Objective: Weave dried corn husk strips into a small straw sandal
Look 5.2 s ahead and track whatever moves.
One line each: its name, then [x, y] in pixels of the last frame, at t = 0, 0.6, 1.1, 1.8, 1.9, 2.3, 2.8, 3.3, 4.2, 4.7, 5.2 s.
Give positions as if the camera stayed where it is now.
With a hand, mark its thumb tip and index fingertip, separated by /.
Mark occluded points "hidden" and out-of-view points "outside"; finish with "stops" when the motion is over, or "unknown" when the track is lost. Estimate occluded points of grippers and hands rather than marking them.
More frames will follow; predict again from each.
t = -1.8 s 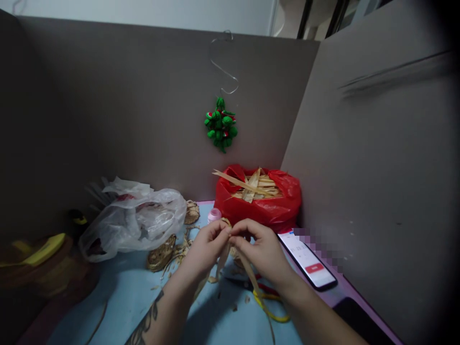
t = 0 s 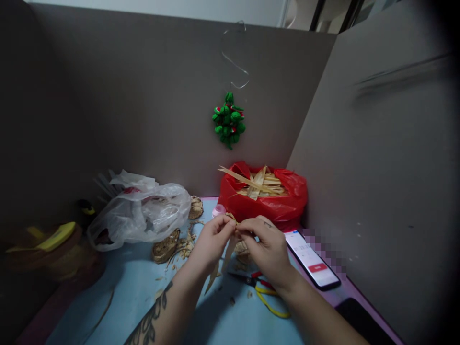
twisted corn husk loop with loose ends: [234, 227] [231, 222] [230, 223] [225, 222] [227, 222] [231, 221] [224, 220] [231, 219] [232, 219] [233, 221] [235, 218]
left hand: [238, 221]/[234, 232] [234, 219]/[232, 229] [232, 216]/[230, 228] [226, 213]/[224, 223] [229, 215]/[228, 225] [234, 220]/[233, 228] [227, 216]/[228, 224] [233, 219]/[233, 227] [233, 222]/[234, 230] [232, 227]/[237, 228] [238, 229]/[243, 231]
right hand: [243, 229]/[236, 233] [241, 224]/[238, 216] [239, 226]/[237, 229] [238, 230]/[235, 228] [238, 227]/[237, 222] [238, 225]/[237, 232] [233, 234]/[224, 228] [234, 229]/[234, 227] [234, 225]/[236, 230] [238, 225]/[239, 231] [240, 221]/[240, 226]

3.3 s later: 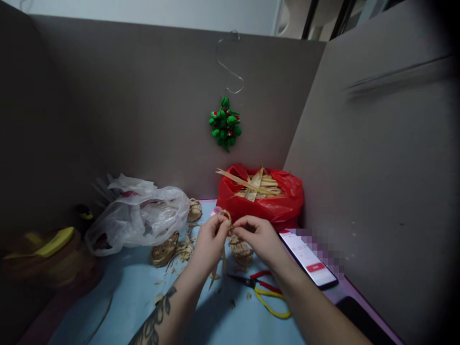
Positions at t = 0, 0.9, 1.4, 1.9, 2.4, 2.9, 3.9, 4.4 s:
left hand: [231, 221]/[231, 229] [231, 224]/[232, 232] [230, 229]/[235, 229] [236, 231]/[241, 233] [234, 229]/[237, 221] [234, 229]/[236, 237] [228, 220]/[227, 231] [232, 227]/[232, 237]
right hand: [232, 230]/[232, 229] [232, 227]/[234, 232] [236, 227]/[237, 232] [237, 223]/[238, 228] [237, 221]/[240, 226] [238, 227]/[236, 231] [230, 230]/[230, 222] [237, 227]/[236, 231]

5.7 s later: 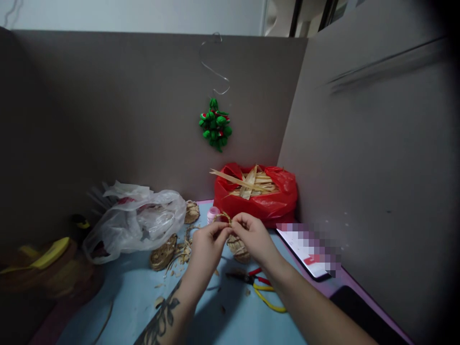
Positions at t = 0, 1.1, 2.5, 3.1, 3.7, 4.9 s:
twisted corn husk loop with loose ends: [226, 219] [219, 223] [230, 216] [225, 222] [216, 220] [222, 219]
left hand: [230, 229]/[233, 229] [219, 219]/[218, 228] [230, 234]/[238, 220] [228, 230]/[226, 236] [217, 223]/[218, 227] [223, 226]/[223, 232]
right hand: [231, 223]/[233, 228] [223, 229]/[221, 225] [233, 219]/[236, 223] [231, 227]/[229, 230] [223, 232]/[216, 227] [224, 231]/[226, 231]

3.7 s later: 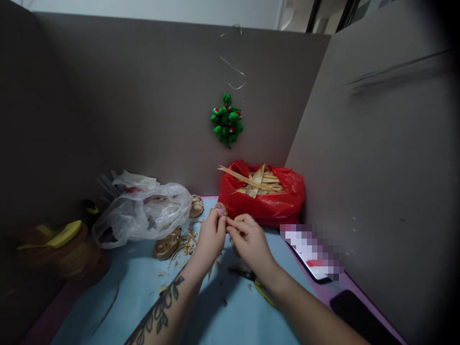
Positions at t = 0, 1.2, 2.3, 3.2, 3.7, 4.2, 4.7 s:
twisted corn husk loop with loose ends: [224, 215] [230, 214] [236, 212] [229, 216] [223, 213] [231, 215] [235, 215]
left hand: [223, 217]/[225, 222] [230, 220]/[230, 227] [235, 225]/[243, 217] [231, 223]/[231, 228] [227, 214]/[225, 220] [230, 222]/[233, 228] [235, 222]/[238, 225]
right hand: [230, 227]/[223, 221] [231, 226]/[233, 226] [241, 216]/[244, 220] [235, 223]/[234, 225] [232, 224]/[226, 213] [236, 221]/[236, 225] [242, 221]/[240, 224]

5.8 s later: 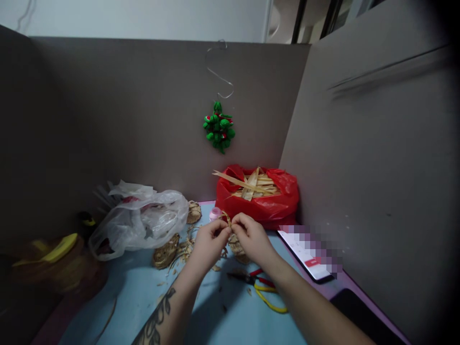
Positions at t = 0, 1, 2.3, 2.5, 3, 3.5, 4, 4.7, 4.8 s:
left hand: [231, 229]/[233, 235] [222, 221]/[222, 227] [231, 233]/[239, 223] [234, 240]/[240, 223] [229, 231]/[232, 235] [230, 226]/[227, 234] [220, 219]/[221, 227] [224, 225]/[226, 230] [224, 226]/[227, 231]
right hand: [235, 226]/[233, 229] [225, 228]/[219, 220] [233, 221]/[236, 227] [235, 218]/[238, 223] [231, 227]/[232, 230] [230, 226]/[232, 230] [225, 232]/[217, 226] [229, 227]/[228, 230] [230, 227]/[229, 230]

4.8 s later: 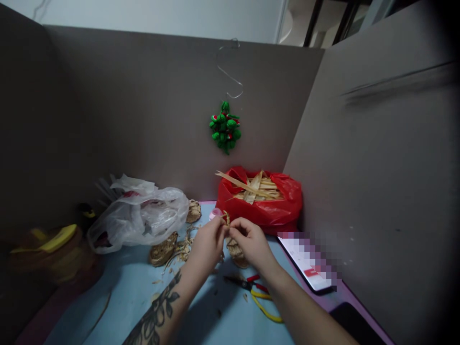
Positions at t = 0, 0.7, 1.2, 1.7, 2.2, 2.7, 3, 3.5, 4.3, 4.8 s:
twisted corn husk loop with loose ends: [226, 220] [232, 219] [226, 222] [219, 286] [212, 291] [214, 291] [215, 290] [219, 292] [215, 293] [217, 299]
left hand: [225, 228]/[228, 233] [233, 240]/[242, 232] [229, 232]/[230, 236] [223, 292]/[221, 306] [216, 298]/[217, 310] [221, 302]/[221, 318] [221, 307]/[223, 319] [227, 313]/[232, 322] [225, 312]/[228, 320] [224, 309]/[221, 322]
right hand: [231, 230]/[229, 233] [236, 223]/[237, 228] [230, 230]/[230, 232] [226, 294]/[226, 297] [220, 315]/[215, 309] [223, 311]/[224, 306] [226, 308]/[229, 317] [231, 303]/[232, 310] [227, 308]/[230, 314] [228, 312]/[226, 307]

